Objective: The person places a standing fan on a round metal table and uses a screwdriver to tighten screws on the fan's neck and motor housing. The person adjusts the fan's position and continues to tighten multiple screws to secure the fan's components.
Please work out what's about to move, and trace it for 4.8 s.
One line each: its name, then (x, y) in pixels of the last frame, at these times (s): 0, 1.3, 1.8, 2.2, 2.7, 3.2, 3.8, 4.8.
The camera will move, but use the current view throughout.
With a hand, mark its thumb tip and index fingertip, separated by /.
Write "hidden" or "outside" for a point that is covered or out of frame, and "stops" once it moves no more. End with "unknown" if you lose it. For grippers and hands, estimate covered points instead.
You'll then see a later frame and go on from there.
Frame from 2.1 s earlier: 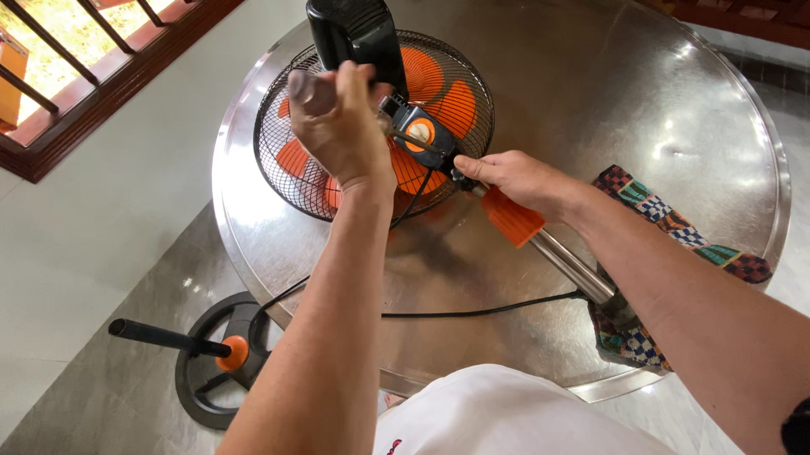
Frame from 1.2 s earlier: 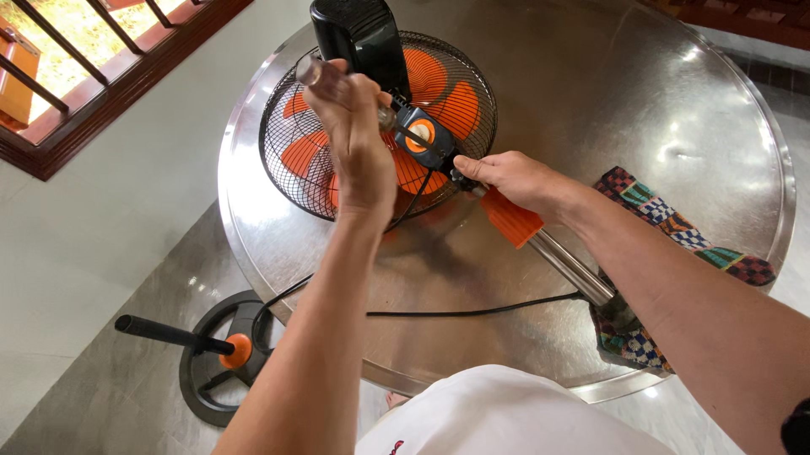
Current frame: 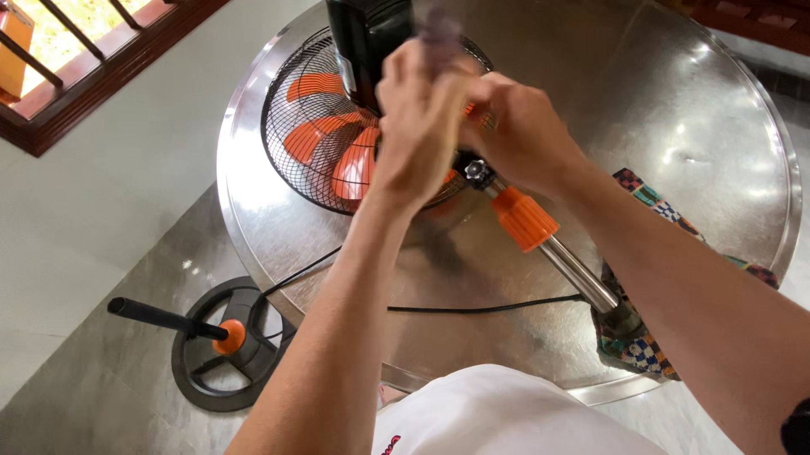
black standing fan with orange blades: (386, 114) (428, 97) (433, 93) (441, 92) (433, 100) (426, 94) (396, 101) (362, 93)
screwdriver with translucent purple handle: (443, 61) (553, 159) (551, 166) (546, 163) (538, 159) (545, 143) (585, 123) (532, 185)
left hand: (459, 79)/(433, 56) (470, 122)/(444, 151) (468, 121)/(439, 153) (467, 133)/(456, 162) (481, 168)/(465, 147) (484, 176)/(464, 161) (501, 173)/(498, 180) (489, 240)/(482, 229)
right hand: (449, 127)/(449, 102) (526, 190)/(544, 199) (520, 200)/(541, 207) (508, 191)/(533, 202) (502, 205)/(526, 195) (510, 199)/(543, 188) (594, 134)/(566, 161) (550, 137)/(531, 160)

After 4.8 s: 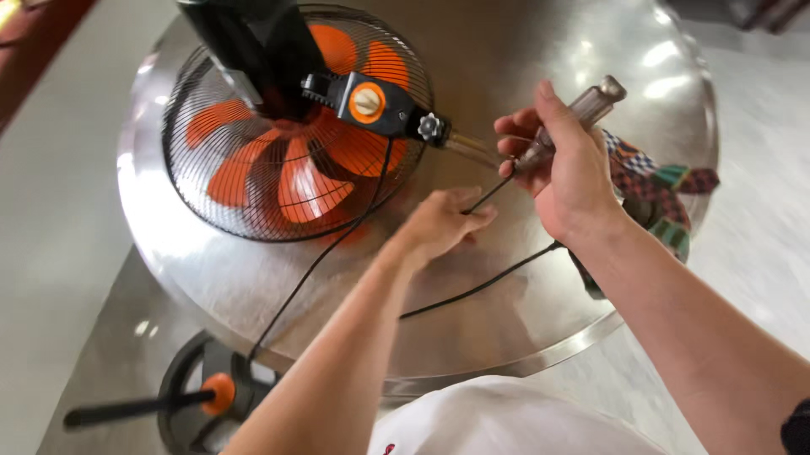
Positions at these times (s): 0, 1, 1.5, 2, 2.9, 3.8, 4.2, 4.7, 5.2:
screwdriver with translucent purple handle: (542, 149) (476, 254) (460, 200) (468, 175) (462, 160) (454, 165) (457, 166) (452, 171) (447, 136)
left hand: (499, 215)/(482, 205) (414, 141)/(419, 112) (400, 135)/(416, 116) (404, 129)/(415, 115) (401, 128)/(412, 111) stops
right hand: (552, 93)/(532, 123) (459, 254)/(482, 207) (446, 222)/(474, 193) (474, 203)/(474, 164) (464, 159)/(483, 150) (457, 174)/(468, 163) (459, 188)/(458, 184) (468, 222)/(451, 229) (444, 153)/(467, 121)

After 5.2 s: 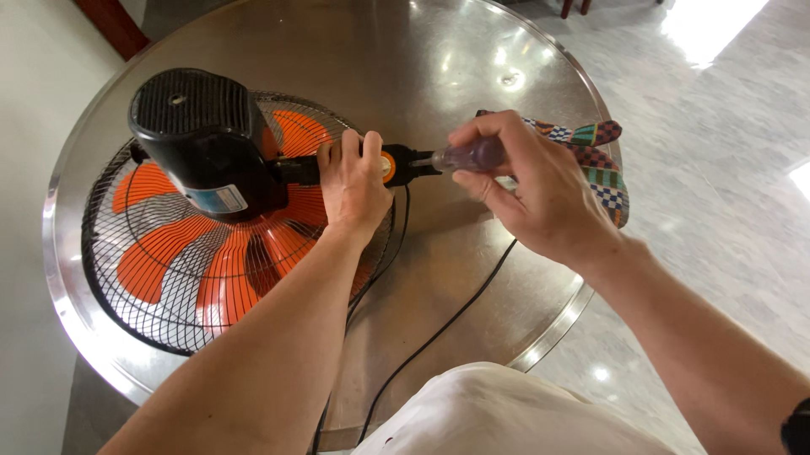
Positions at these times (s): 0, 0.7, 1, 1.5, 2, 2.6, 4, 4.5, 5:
screwdriver with translucent purple handle: (453, 158) (460, 140) (454, 154) (466, 147) (456, 145) (436, 149) (473, 143) (460, 146) (468, 156)
left hand: (365, 180)/(375, 154) (371, 181)/(376, 150) (367, 181)/(375, 153) (366, 177)/(376, 153) (370, 179)/(376, 149) (388, 193)/(376, 148) (397, 197)/(369, 143) (396, 192)/(371, 142) (400, 189)/(373, 138)
right hand: (456, 174)/(466, 139) (477, 122)/(478, 111) (430, 156)/(472, 127) (477, 123)/(486, 121) (449, 147)/(469, 116) (440, 169)/(436, 135) (474, 111)/(497, 108) (464, 117)/(488, 101) (488, 137)/(501, 131)

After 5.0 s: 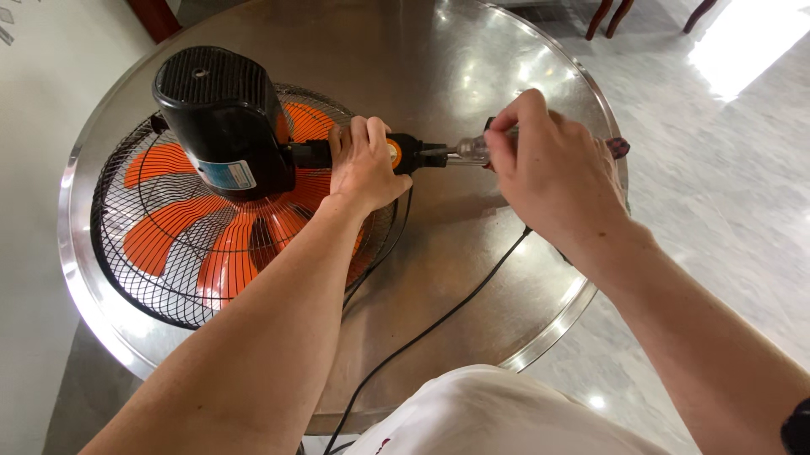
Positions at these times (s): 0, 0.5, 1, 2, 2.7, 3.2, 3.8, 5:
black standing fan with orange blades: (295, 157) (295, 157) (288, 152) (305, 149) (308, 146) (313, 147) (319, 150) (315, 134)
screwdriver with translucent purple handle: (471, 149) (460, 146) (444, 130) (397, 159) (364, 172) (371, 213) (359, 210) (353, 182)
left hand: (405, 182)/(383, 130) (405, 178)/(381, 125) (405, 156)/(390, 142) (409, 161)/(380, 152) (381, 167)/(353, 164) (377, 218)/(368, 251) (339, 192)/(347, 239) (349, 199)/(345, 175)
right hand: (492, 132)/(505, 128) (454, 151)/(464, 126) (438, 143)/(467, 121) (427, 110)/(432, 133) (393, 138)/(412, 172) (398, 158)/(420, 195) (400, 160)/(422, 193) (394, 131)/(401, 180)

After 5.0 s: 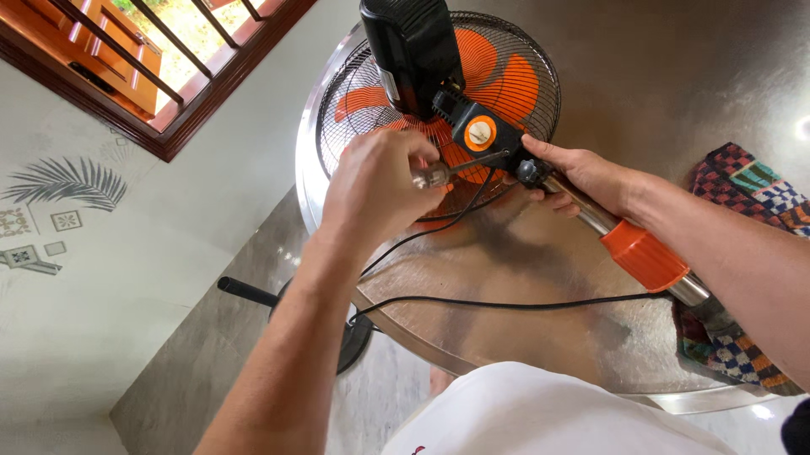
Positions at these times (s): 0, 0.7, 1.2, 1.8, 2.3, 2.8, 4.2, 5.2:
black standing fan with orange blades: (448, 106) (451, 113) (453, 115) (460, 110) (455, 110) (475, 89) (412, 121) (396, 116)
screwdriver with translucent purple handle: (435, 174) (443, 199) (440, 194) (435, 181) (737, 126) (675, 233) (470, 162) (450, 125)
left hand: (423, 188)/(431, 165) (452, 184)/(453, 209) (433, 205)/(431, 215) (432, 194)/(449, 210) (562, 179)/(496, 197) (549, 170)/(537, 164) (390, 174)/(361, 140) (381, 160)/(363, 117)
right hand: (528, 135)/(512, 187) (530, 147)/(540, 192) (531, 150)/(544, 199) (537, 137)/(542, 171) (689, 149)/(685, 152) (646, 228)/(636, 234) (473, 176)/(487, 173) (460, 137)/(469, 135)

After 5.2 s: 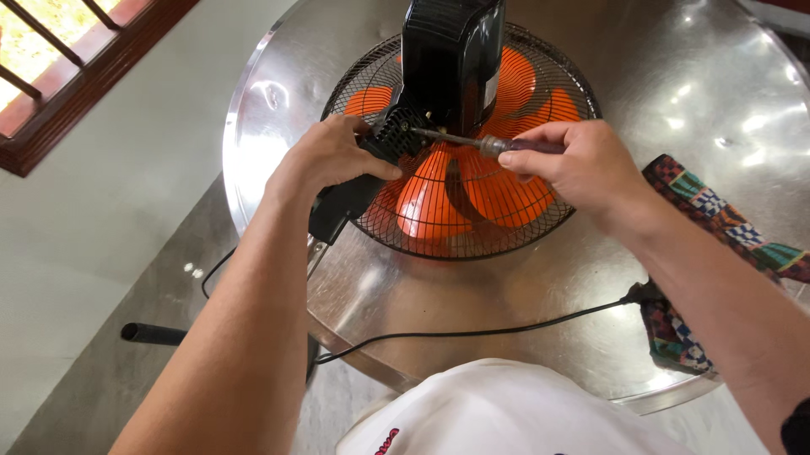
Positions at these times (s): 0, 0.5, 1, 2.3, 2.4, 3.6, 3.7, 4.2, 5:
screwdriver with translucent purple handle: (491, 145) (491, 141) (489, 152) (486, 144) (486, 158) (482, 129) (487, 131) (492, 152) (486, 133)
left hand: (394, 180)/(363, 130) (397, 184)/(372, 144) (393, 187)/(373, 156) (393, 183)/(376, 158) (393, 182)/(375, 157) (386, 179)/(364, 164) (386, 180)/(364, 166) (387, 180)/(367, 166) (389, 163)/(368, 146)
right hand: (507, 160)/(508, 158) (507, 162)/(513, 144) (505, 142)/(491, 169) (489, 127)/(484, 151) (496, 138)/(476, 176) (492, 146)/(492, 107) (497, 137)/(518, 89) (523, 111)/(538, 119) (505, 143)/(519, 127)

